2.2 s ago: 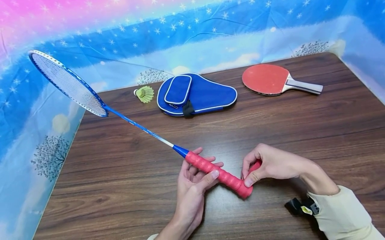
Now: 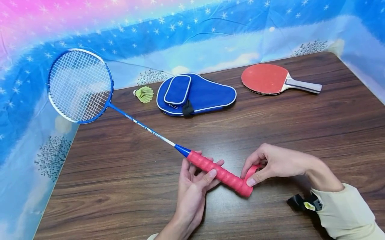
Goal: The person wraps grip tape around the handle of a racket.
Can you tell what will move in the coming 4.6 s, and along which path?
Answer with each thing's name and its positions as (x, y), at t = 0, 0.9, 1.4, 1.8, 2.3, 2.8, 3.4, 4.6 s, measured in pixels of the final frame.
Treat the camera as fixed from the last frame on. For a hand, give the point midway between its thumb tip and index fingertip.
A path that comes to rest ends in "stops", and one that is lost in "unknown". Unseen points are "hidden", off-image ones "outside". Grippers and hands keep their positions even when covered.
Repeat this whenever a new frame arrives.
blue and white badminton racket: (144, 127) (137, 135) (141, 132) (145, 133) (147, 137) (140, 139) (138, 138) (148, 152)
red grip tape: (250, 174) (250, 170) (247, 173) (248, 174) (247, 178) (245, 178) (244, 179) (247, 172)
right hand: (241, 178) (240, 174) (239, 175) (241, 178) (239, 175) (239, 173) (241, 174) (241, 169)

